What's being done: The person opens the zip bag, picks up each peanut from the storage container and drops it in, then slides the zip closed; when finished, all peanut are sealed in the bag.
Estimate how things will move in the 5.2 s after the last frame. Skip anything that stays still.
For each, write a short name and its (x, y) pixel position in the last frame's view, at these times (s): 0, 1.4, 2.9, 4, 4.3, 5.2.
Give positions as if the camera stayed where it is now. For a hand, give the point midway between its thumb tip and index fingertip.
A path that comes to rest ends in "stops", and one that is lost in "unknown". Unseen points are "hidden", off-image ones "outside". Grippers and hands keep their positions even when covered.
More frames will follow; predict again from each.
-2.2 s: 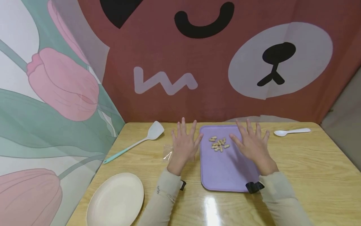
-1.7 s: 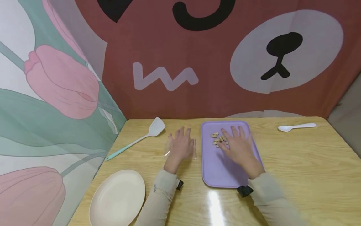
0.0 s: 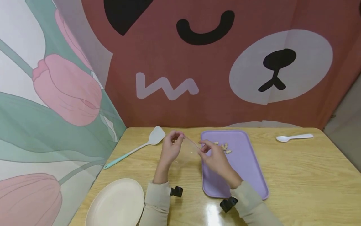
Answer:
left hand: (185, 136) (193, 141) (197, 145) stops
right hand: (200, 149) (191, 143) (200, 145) (215, 140) (229, 152) (229, 151)

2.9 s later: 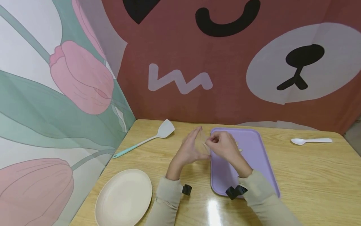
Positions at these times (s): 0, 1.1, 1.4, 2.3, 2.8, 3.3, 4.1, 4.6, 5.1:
peanut in shell: (240, 151) (240, 151) (240, 151) (238, 149) (216, 132) (199, 136) (193, 162) stops
right hand: (211, 142) (227, 138) (240, 151) (240, 150) (217, 134) (200, 138) (207, 136) (236, 136) (237, 144)

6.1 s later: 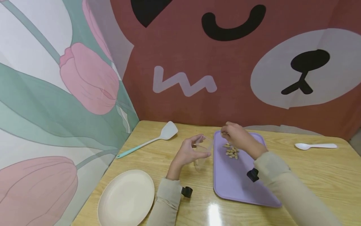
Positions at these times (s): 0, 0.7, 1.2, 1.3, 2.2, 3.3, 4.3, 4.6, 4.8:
peanut in shell: (222, 133) (201, 138) (202, 140) hidden hidden hidden hidden hidden hidden
peanut in shell: (236, 156) (236, 156) (236, 156) (236, 156) (236, 156) (234, 156) (227, 146) (215, 137) (207, 137)
right hand: (223, 136) (202, 140) (201, 142) (202, 142) (227, 141) (235, 158) (230, 145) (215, 139) (209, 138)

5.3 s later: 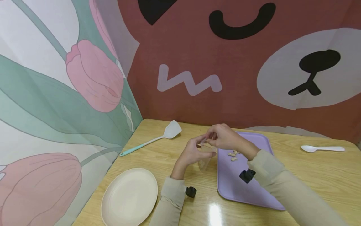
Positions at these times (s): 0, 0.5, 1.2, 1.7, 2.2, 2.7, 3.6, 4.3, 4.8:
peanut in shell: (240, 151) (240, 151) (240, 151) (243, 147) (240, 143) (218, 135) (208, 143) hidden hidden
right hand: (208, 141) (211, 141) (242, 143) (245, 149) (241, 143) (218, 136) (209, 143) (229, 143) (233, 158)

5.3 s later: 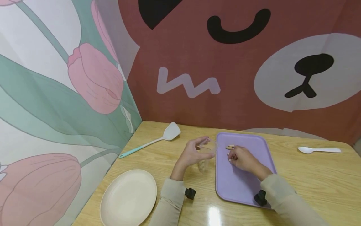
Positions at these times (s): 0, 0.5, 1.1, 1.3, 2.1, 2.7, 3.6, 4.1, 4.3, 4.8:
peanut in shell: (230, 159) (228, 149) (216, 139) (209, 143) (206, 145) hidden hidden hidden hidden hidden
peanut in shell: (230, 156) (230, 156) (230, 156) (230, 156) (230, 156) (230, 156) (230, 155) (226, 141) (216, 138) (206, 144)
right hand: (232, 161) (231, 153) (217, 141) (211, 143) (211, 144) (225, 147) (232, 156) (229, 144) (218, 139) (208, 145)

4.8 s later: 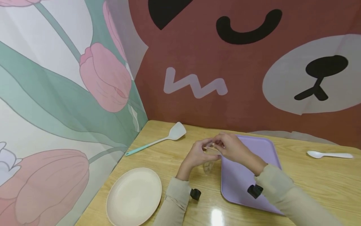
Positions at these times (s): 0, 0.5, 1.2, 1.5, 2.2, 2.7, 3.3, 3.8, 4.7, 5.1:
peanut in shell: hidden hidden (243, 154) (243, 154) (241, 153) (229, 140) (215, 144) (213, 146) hidden hidden
right hand: (214, 146) (215, 146) (236, 143) (243, 152) (242, 155) (229, 142) (216, 145) (215, 145) (236, 152) (238, 155)

